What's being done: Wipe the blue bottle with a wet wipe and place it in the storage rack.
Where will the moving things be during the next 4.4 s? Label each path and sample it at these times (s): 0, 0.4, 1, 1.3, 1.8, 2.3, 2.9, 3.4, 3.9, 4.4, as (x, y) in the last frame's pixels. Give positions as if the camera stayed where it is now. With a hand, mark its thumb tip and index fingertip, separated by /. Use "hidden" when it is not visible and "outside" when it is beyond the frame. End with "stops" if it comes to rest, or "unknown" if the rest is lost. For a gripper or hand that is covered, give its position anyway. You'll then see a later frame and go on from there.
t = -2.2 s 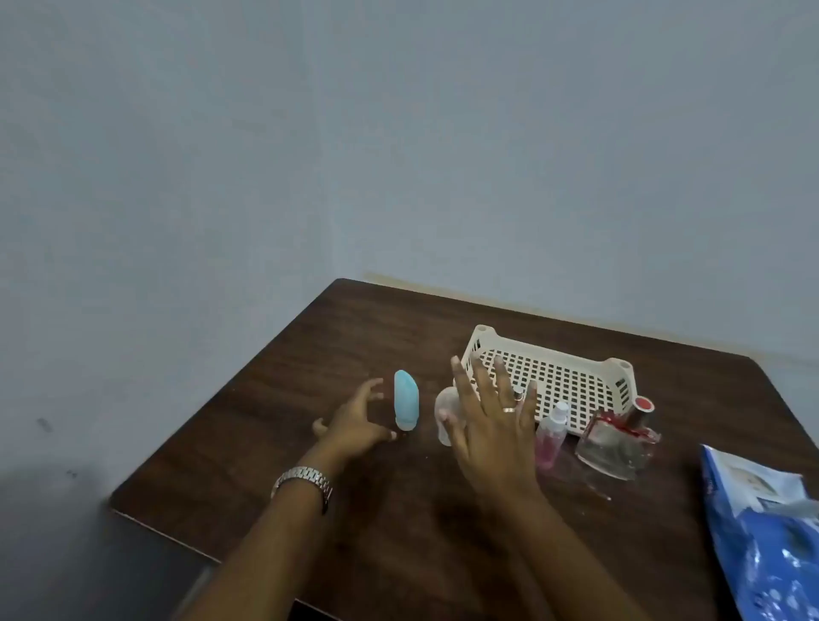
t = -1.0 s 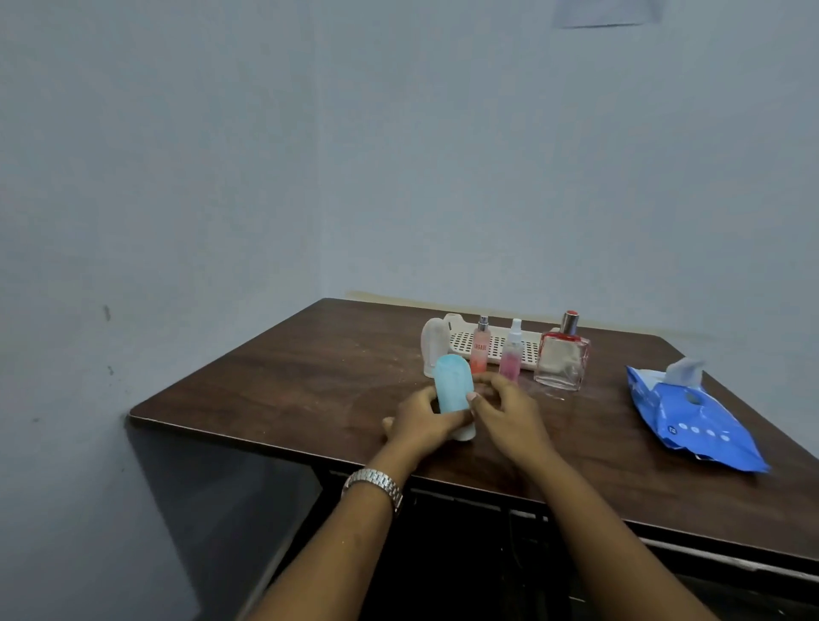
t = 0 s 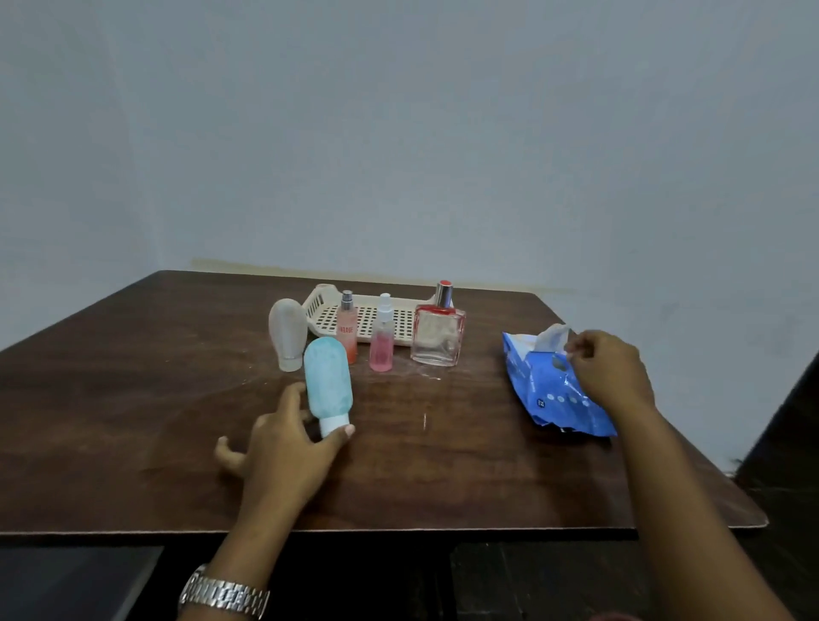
light blue squeeze bottle: (329, 383) (325, 383) (331, 394) (331, 395) (331, 392) (332, 390) (338, 389) (304, 387) (300, 394) (301, 393)
white wet wipe: (553, 338) (553, 338) (559, 339) (563, 339) (586, 343) (575, 334) (437, 391) (393, 402) (367, 405) (380, 403)
left hand: (345, 409)/(306, 379) (341, 410)/(304, 378) (346, 415)/(304, 380) (343, 415)/(302, 380) (345, 411)/(303, 378) (347, 410)/(304, 376) (352, 413)/(312, 370) (323, 401)/(299, 374) stops
right hand: (582, 349)/(568, 350) (561, 368)/(546, 365) (562, 361)/(559, 369) (582, 352)/(571, 361) (601, 345)/(594, 336) (579, 318)/(585, 295) (434, 335)/(418, 357) (384, 408)/(383, 382) (366, 390)/(370, 384) (368, 408)/(370, 382)

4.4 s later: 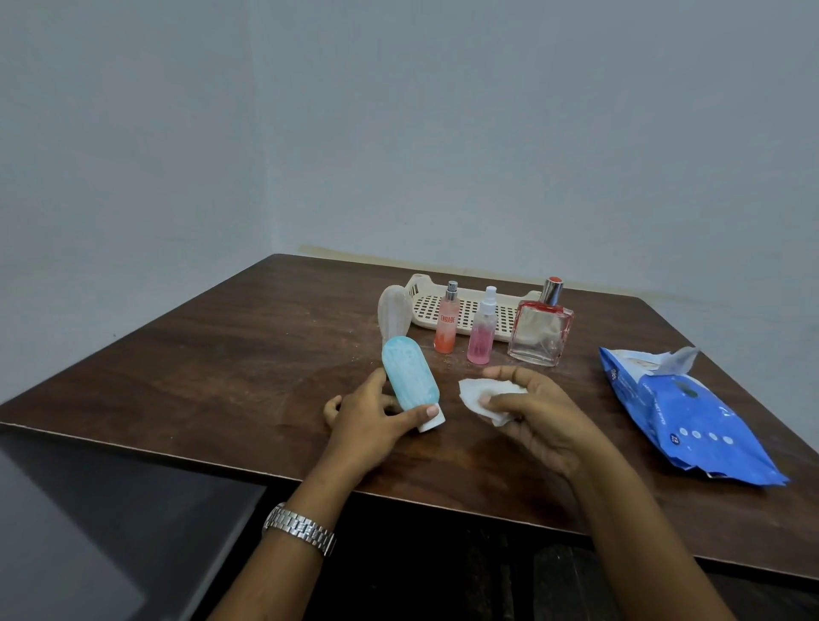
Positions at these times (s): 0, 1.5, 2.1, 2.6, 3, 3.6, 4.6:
light blue squeeze bottle: (412, 379) (407, 386) (406, 387) (391, 396) (398, 394) (389, 401) (389, 405)
white wet wipe: (488, 398) (479, 396) (444, 406) (437, 405) (443, 404) (439, 421) (423, 427)
left hand: (433, 391)/(402, 363) (430, 381)/(412, 370) (373, 355)/(390, 352) (328, 340)/(390, 343) (340, 341)/(403, 343) (340, 348)/(394, 357) (339, 350)/(393, 361)
right hand: (477, 401)/(478, 376) (479, 396)/(469, 364) (443, 391)/(434, 388) (426, 408)/(422, 390) (433, 408)/(429, 389) (427, 418)/(411, 401) (432, 428)/(410, 420)

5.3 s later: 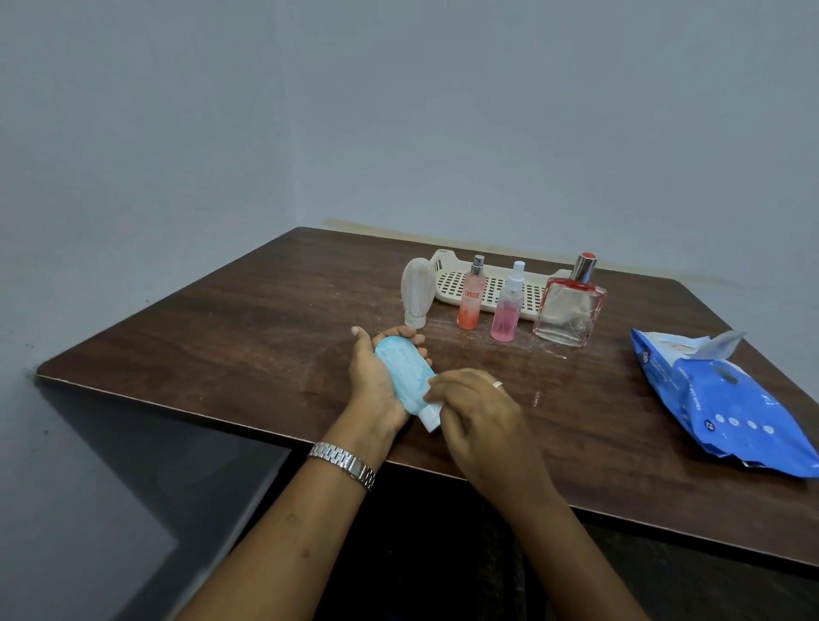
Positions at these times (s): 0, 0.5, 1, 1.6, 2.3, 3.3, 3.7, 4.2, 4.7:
white wet wipe: (436, 405) (432, 410) (428, 416) (416, 420) (439, 394) (451, 389) (455, 389) (451, 379) (431, 374)
right hand: (451, 399)/(427, 395) (425, 415)/(404, 413) (434, 414)/(433, 404) (420, 419)/(410, 415) (457, 400)/(429, 386) (456, 394)/(436, 380) (454, 392)/(441, 382) (456, 379)/(435, 370) (431, 374)/(416, 360)

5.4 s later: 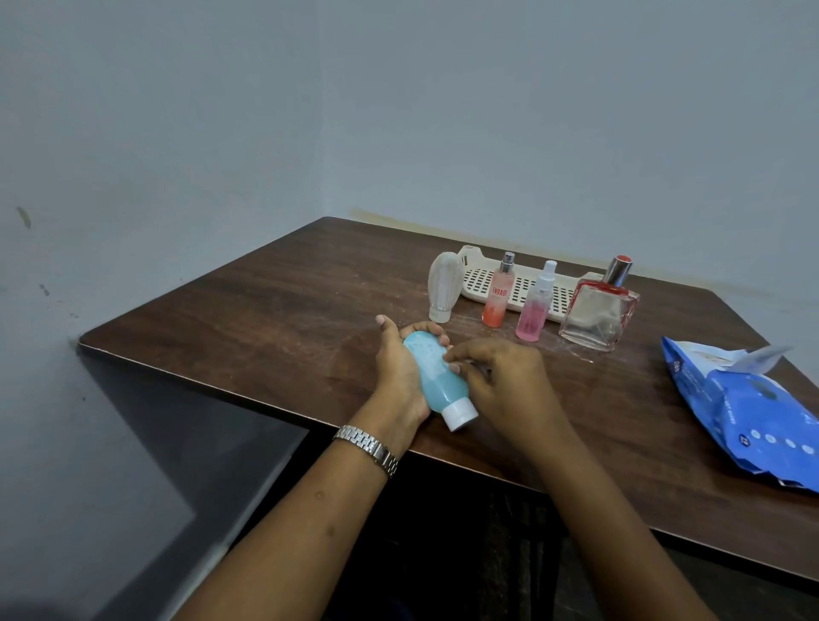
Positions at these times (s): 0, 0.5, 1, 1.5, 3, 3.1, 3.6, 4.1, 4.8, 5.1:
light blue squeeze bottle: (436, 375) (436, 373) (438, 371) (429, 361) (479, 357) (482, 353) (482, 351) (486, 360) stops
white wet wipe: (456, 366) (450, 367) (445, 367) (438, 367) (519, 383) (523, 383) (522, 385) (533, 358) (520, 346) (508, 365)
left hand: (382, 310)/(439, 335) (384, 309)/(439, 333) (384, 307)/(441, 331) (384, 309)/(436, 331) (462, 351)/(463, 347) (477, 400)/(457, 352) (484, 410)/(468, 366) (481, 398)/(482, 366) (485, 391)/(466, 374) (486, 392)/(465, 378)
right hand: (456, 363)/(442, 355) (453, 367)/(434, 363) (456, 367)/(434, 356) (427, 362)/(428, 338) (463, 379)/(489, 377) (466, 374)/(491, 372) (472, 363)/(482, 374) (519, 362)/(525, 344) (527, 352)/(520, 330) (525, 382)/(509, 356)

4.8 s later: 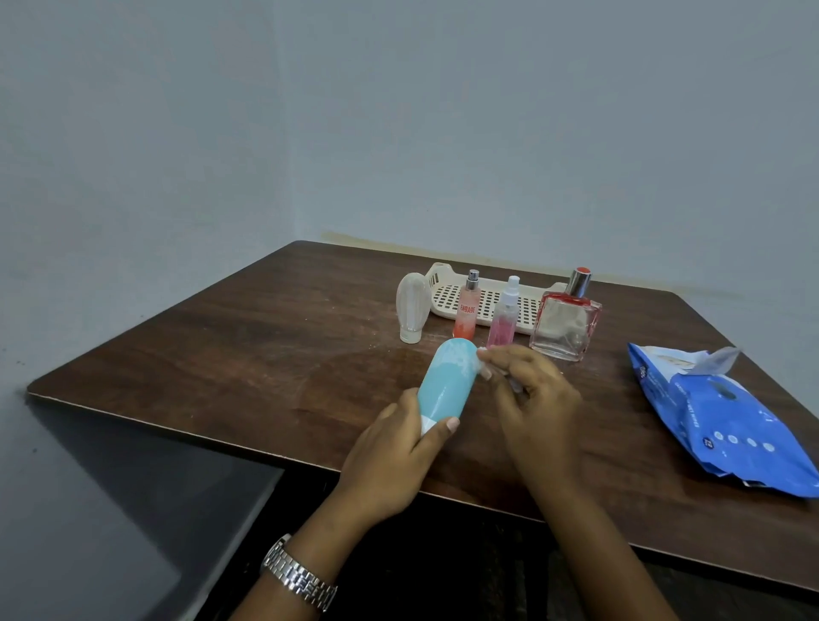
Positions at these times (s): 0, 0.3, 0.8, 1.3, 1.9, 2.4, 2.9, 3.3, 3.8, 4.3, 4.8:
light blue squeeze bottle: (448, 383) (448, 384) (460, 392) (466, 399) (452, 405) (443, 408) (483, 378) (430, 409) (455, 389) (437, 373) (439, 362)
white wet wipe: (484, 365) (473, 384) (484, 380) (501, 370) (473, 382) (443, 386) (428, 391) (433, 382) (507, 358) (480, 379) (470, 387)
left hand: (451, 412)/(434, 395) (452, 413)/(433, 399) (465, 419)/(449, 390) (460, 427)/(453, 383) (459, 424)/(442, 359) (450, 424)/(431, 353) (454, 424)/(393, 343) (448, 413)/(389, 346) (443, 412)/(399, 344) (442, 403)/(421, 351) (445, 384)/(437, 350)
right hand: (491, 370)/(482, 349) (492, 400)/(473, 375) (507, 395)/(486, 376) (512, 379)/(502, 363) (467, 385)/(465, 378) (439, 389)/(443, 380) (421, 379)/(419, 376) (437, 379)/(431, 378) (492, 352)/(511, 350) (472, 374)/(504, 377) (460, 388)/(488, 397)

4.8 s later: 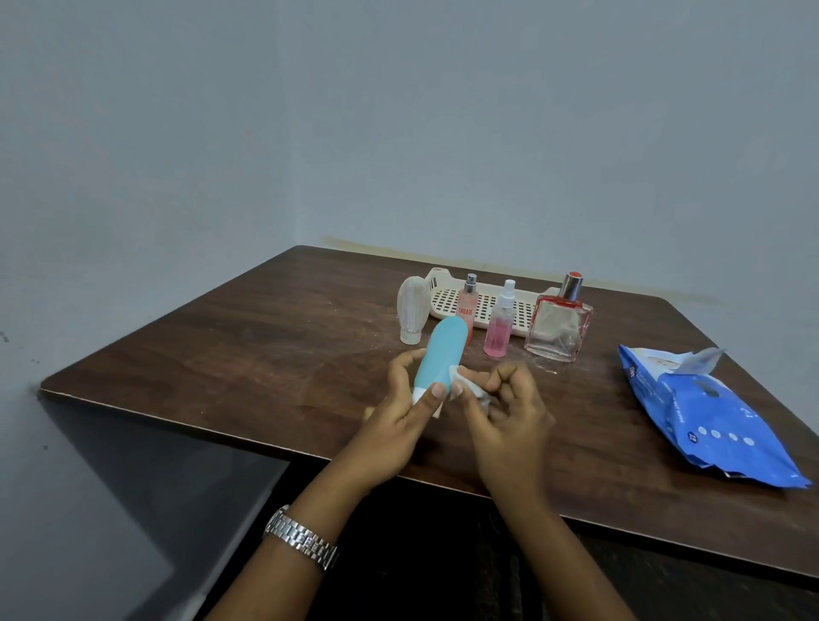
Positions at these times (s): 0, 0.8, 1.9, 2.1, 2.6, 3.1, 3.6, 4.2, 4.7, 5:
light blue squeeze bottle: (440, 360) (457, 343) (435, 345) (417, 357) (410, 363) (408, 361) (410, 361) (414, 362) (428, 364) (435, 365)
white wet wipe: (468, 384) (484, 368) (453, 378) (451, 374) (434, 395) (430, 394) (450, 387) (451, 391) (460, 380) (463, 387)
left hand: (445, 380)/(437, 349) (452, 348)/(458, 328) (415, 337)/(463, 352) (408, 332)/(454, 353) (367, 337)/(440, 361) (365, 335)/(438, 361) (367, 334)/(440, 358) (378, 334)/(443, 367) (394, 337)/(446, 361) (403, 340)/(446, 359)
right hand: (460, 385)/(486, 393) (481, 371)/(475, 349) (454, 389)/(444, 373) (454, 390)/(443, 375) (432, 406)/(423, 390) (437, 404)/(423, 392) (446, 385)/(437, 370) (447, 393)/(436, 380) (457, 381)/(447, 365) (456, 385)/(451, 370)

